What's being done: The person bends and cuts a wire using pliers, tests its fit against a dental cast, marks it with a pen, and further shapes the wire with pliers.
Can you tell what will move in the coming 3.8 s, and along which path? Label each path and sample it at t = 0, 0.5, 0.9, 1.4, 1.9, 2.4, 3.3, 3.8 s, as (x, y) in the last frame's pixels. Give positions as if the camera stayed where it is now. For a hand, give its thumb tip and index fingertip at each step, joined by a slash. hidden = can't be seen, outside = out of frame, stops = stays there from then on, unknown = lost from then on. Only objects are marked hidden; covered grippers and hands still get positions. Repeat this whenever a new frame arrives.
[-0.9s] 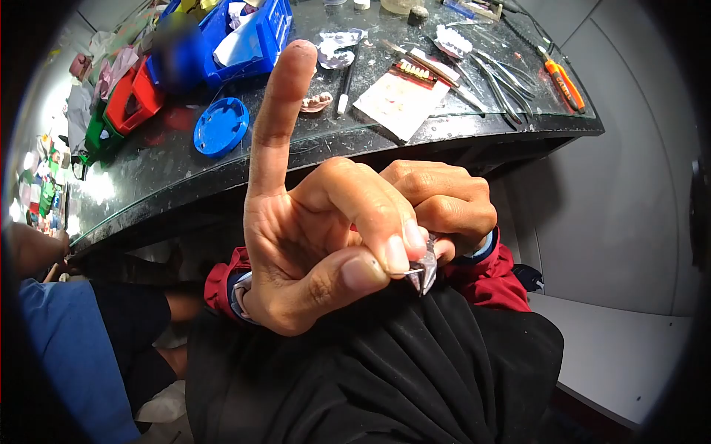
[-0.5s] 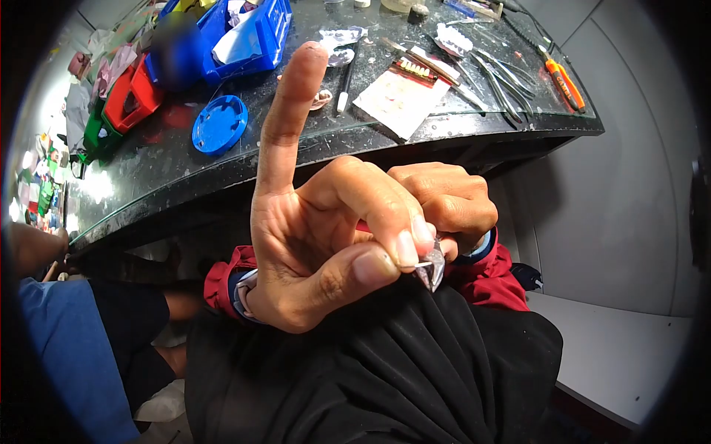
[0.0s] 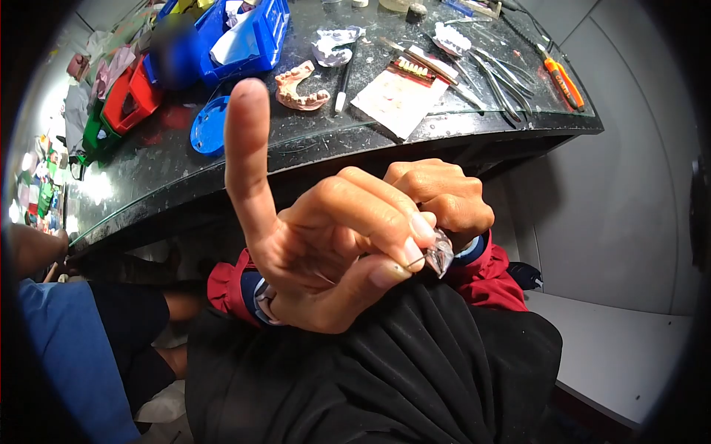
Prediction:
steel wire-bending pliers: (440, 245) (427, 237) (427, 256) (427, 244) (426, 253) (412, 236) (423, 244) (434, 266)
short thin metal wire: (417, 261) (411, 270) (411, 280) (413, 266) (421, 292) (396, 258) (410, 268) (421, 282)
left hand: (426, 275)/(229, 96) (430, 282)/(168, 137) (422, 275)/(170, 183) (422, 272)/(200, 192) (433, 300)/(292, 232) (418, 257)/(381, 257) (421, 276)/(358, 247) (427, 284)/(274, 211)
right hand: (419, 269)/(416, 226) (382, 233)/(417, 210) (401, 283)/(379, 237) (404, 271)/(398, 231) (398, 277)/(412, 229) (413, 251)/(400, 232) (409, 262)/(389, 236) (416, 279)/(407, 243)

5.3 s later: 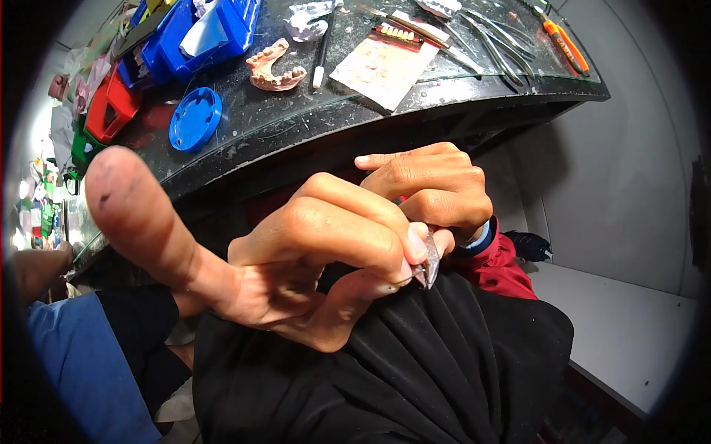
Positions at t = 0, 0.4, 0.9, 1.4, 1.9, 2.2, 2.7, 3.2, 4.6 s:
steel wire-bending pliers: (430, 255) (437, 254) (430, 232) (433, 241) (434, 242) (432, 239) (429, 241) (432, 248) (427, 228)
short thin metal wire: (410, 277) (420, 276) (417, 266) (414, 265) (413, 259) (411, 253) (410, 256) (412, 264) (417, 255)
left hand: (417, 285)/(174, 186) (428, 281)/(205, 183) (413, 288)/(227, 193) (412, 284)/(266, 199) (417, 271)/(311, 194) (418, 267)/(330, 199) (408, 268)/(345, 213) (412, 262)/(378, 226) (435, 259)/(259, 221)
right hand: (403, 275)/(401, 216) (414, 276)/(409, 217) (412, 270)/(397, 205) (424, 257)/(395, 211) (408, 265)/(399, 215) (416, 261)/(405, 212) (405, 259)/(395, 222) (405, 262)/(391, 214) (410, 258)/(397, 200)

